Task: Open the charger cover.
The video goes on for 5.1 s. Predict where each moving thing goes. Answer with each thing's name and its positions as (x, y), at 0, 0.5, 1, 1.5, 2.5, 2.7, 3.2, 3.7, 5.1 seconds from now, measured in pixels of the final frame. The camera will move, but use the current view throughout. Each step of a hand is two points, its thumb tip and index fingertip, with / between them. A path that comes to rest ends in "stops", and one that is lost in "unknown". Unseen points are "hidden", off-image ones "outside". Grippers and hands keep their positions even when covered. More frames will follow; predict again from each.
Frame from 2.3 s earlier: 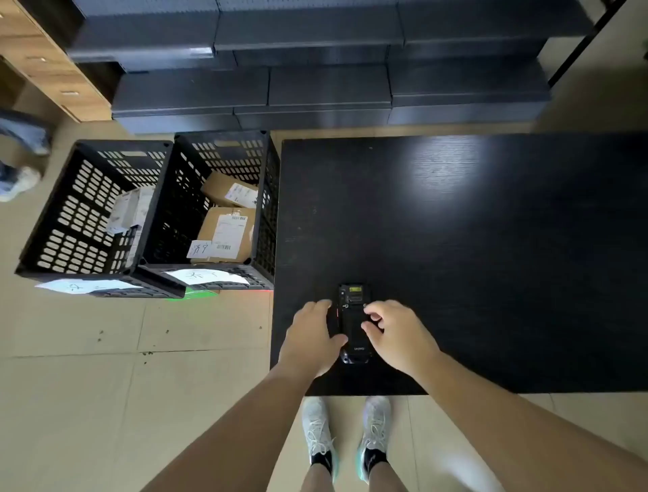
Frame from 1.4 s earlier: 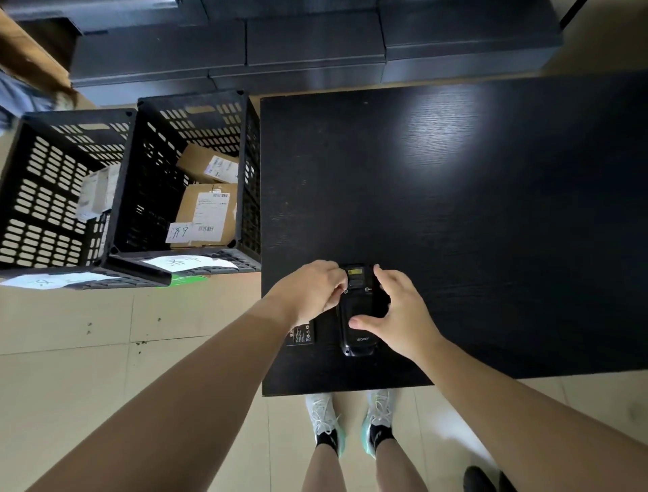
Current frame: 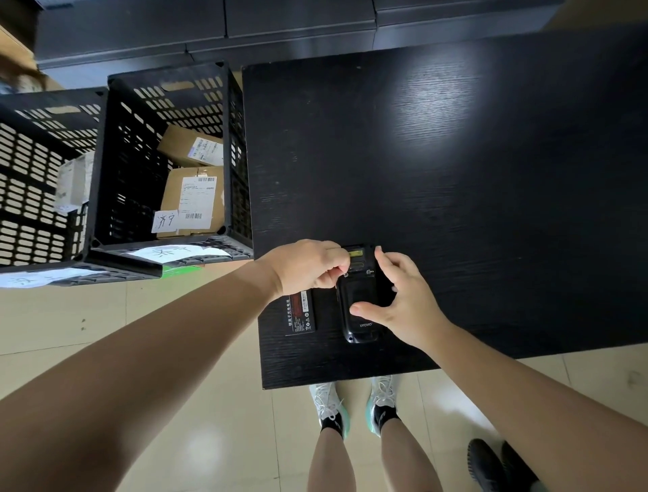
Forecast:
left hand: (313, 270)/(332, 273) (328, 265)/(340, 270) (319, 267)/(334, 271) (316, 270)/(334, 274) (370, 303)/(331, 243) (370, 304)/(331, 242) (368, 303)/(330, 240) (371, 302)/(326, 240) (356, 322)/(344, 297)
right hand: (353, 305)/(378, 245) (354, 304)/(377, 245) (354, 304)/(376, 245) (352, 304)/(378, 244) (373, 270)/(370, 268) (384, 268)/(373, 264) (377, 257)/(362, 259) (384, 274)/(375, 264) (376, 304)/(378, 287)

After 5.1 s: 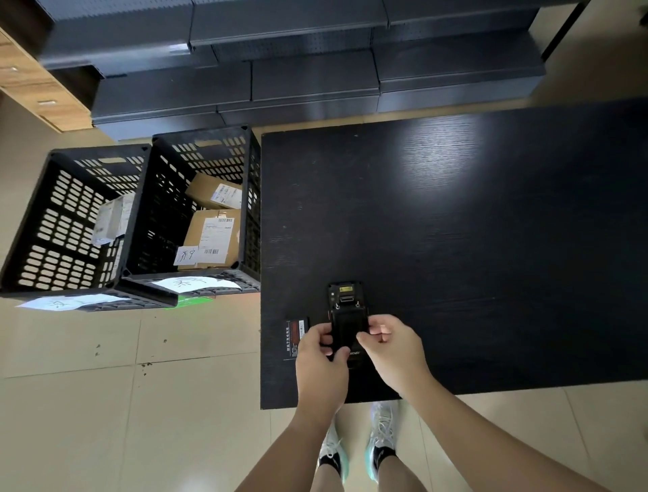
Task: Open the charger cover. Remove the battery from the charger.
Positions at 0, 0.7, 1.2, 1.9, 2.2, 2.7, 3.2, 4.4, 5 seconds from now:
black battery cover: (348, 331) (423, 331) stops
left hand: (345, 349)/(335, 326) (412, 350)/(406, 325) (408, 354)/(398, 324) (336, 361)/(336, 343) (335, 366)/(335, 342) (339, 356)/(336, 361) (338, 364)/(332, 349) (335, 358)/(327, 366) (343, 345)/(347, 357)
right hand: (363, 334)/(366, 319) (435, 338)/(440, 321) (429, 336)/(432, 318) (371, 353)/(365, 339) (367, 354)/(365, 339) (368, 354)/(366, 333) (368, 351)/(373, 339) (367, 347)/(382, 357) (365, 345)/(363, 344)

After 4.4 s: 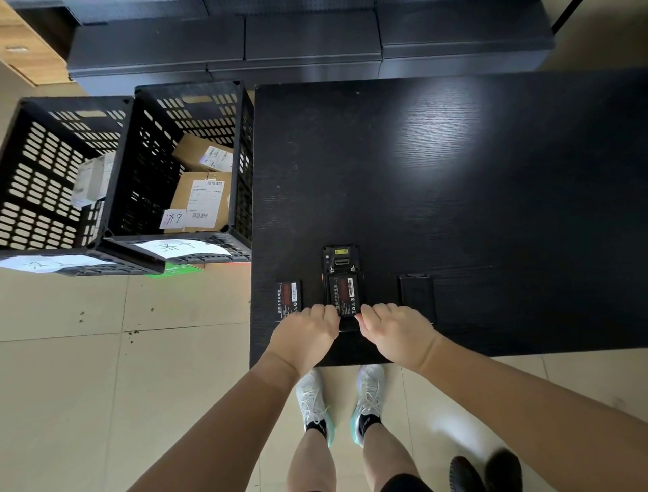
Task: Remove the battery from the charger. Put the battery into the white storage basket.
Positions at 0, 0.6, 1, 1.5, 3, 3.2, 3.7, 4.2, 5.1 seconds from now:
black battery with red label: (344, 295) (345, 294) (344, 292) (356, 298) outside outside outside outside hidden
left hand: (327, 322)/(320, 329) (337, 307)/(341, 319) (340, 309)/(336, 307) (351, 322)/(351, 317) outside outside outside outside outside
right hand: (361, 310)/(376, 321) (360, 308)/(357, 307) (356, 302)/(357, 302) (374, 317)/(369, 313) outside outside outside outside outside

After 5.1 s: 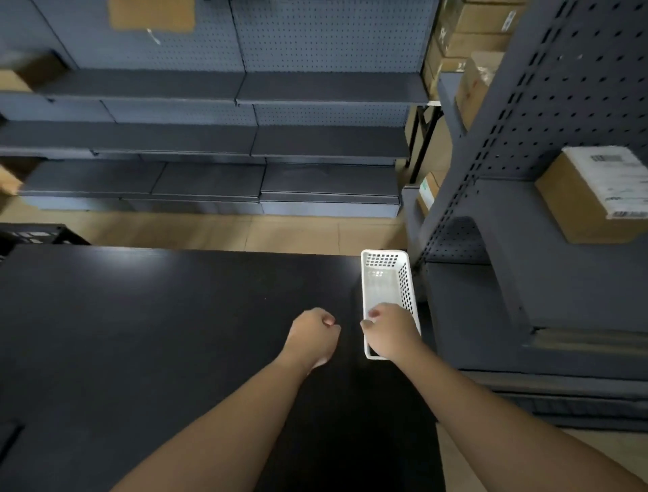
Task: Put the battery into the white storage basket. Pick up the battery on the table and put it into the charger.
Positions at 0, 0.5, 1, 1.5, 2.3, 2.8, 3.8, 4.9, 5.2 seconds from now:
left hand: (334, 323)/(334, 320) (69, 386)/(80, 380) outside outside outside outside outside outside outside
right hand: (368, 320)/(368, 319) (119, 372)/(124, 359) outside outside outside outside outside outside outside

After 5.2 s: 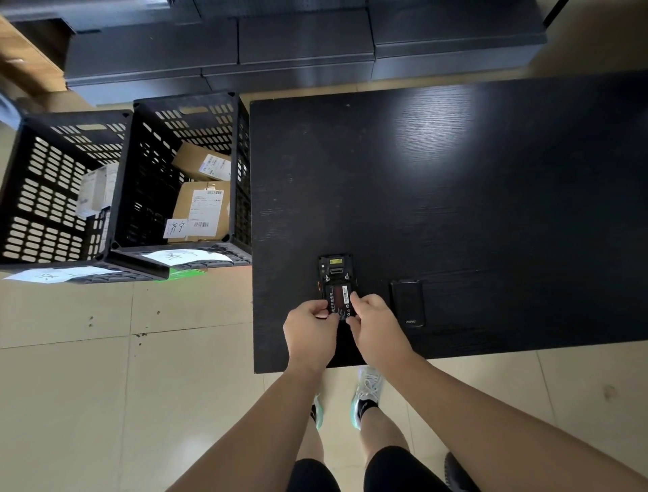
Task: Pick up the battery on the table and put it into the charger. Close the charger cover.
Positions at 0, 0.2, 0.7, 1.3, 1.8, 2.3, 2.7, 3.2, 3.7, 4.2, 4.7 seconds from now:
black battery cover: (408, 302) (408, 302) (408, 302) (407, 301) (411, 300) (339, 299) stops
left hand: (334, 314)/(335, 303) (331, 319)/(333, 302) (326, 318)/(327, 301) (397, 315)/(392, 296) (406, 308)/(390, 293) (331, 304)/(324, 288) (329, 308)/(326, 293) (329, 309)/(325, 297) (326, 308)/(320, 291) (328, 305)/(322, 279) (329, 307)/(325, 281)
right hand: (351, 315)/(354, 290) (351, 316)/(353, 290) (350, 315)/(353, 291) (424, 314)/(433, 296) (421, 312)/(430, 301) (349, 302)/(356, 296) (349, 305)/(356, 299) (349, 307)/(356, 302) (351, 306)/(356, 299) (348, 304)/(348, 277) (350, 304)/(347, 282)

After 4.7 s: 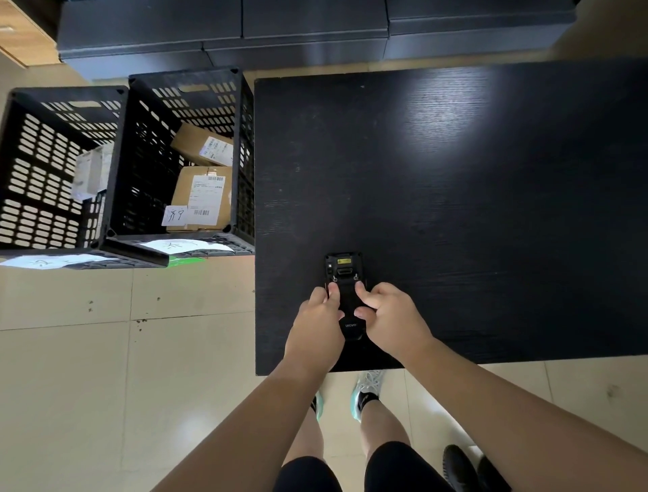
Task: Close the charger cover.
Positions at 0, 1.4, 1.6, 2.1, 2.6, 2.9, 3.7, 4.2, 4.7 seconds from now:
left hand: (337, 309)/(333, 280) (354, 321)/(353, 288) (355, 321)/(353, 288) (354, 323)/(352, 290) (353, 324)/(352, 292) (349, 318)/(348, 287) (330, 275)/(332, 275) (321, 275)/(328, 277) (316, 280)/(322, 284)
right hand: (360, 306)/(356, 282) (367, 275)/(364, 279) (365, 276)/(362, 280) (365, 275)/(362, 281) (364, 277)/(361, 282) (353, 293)/(369, 274) (340, 295)/(364, 277) stops

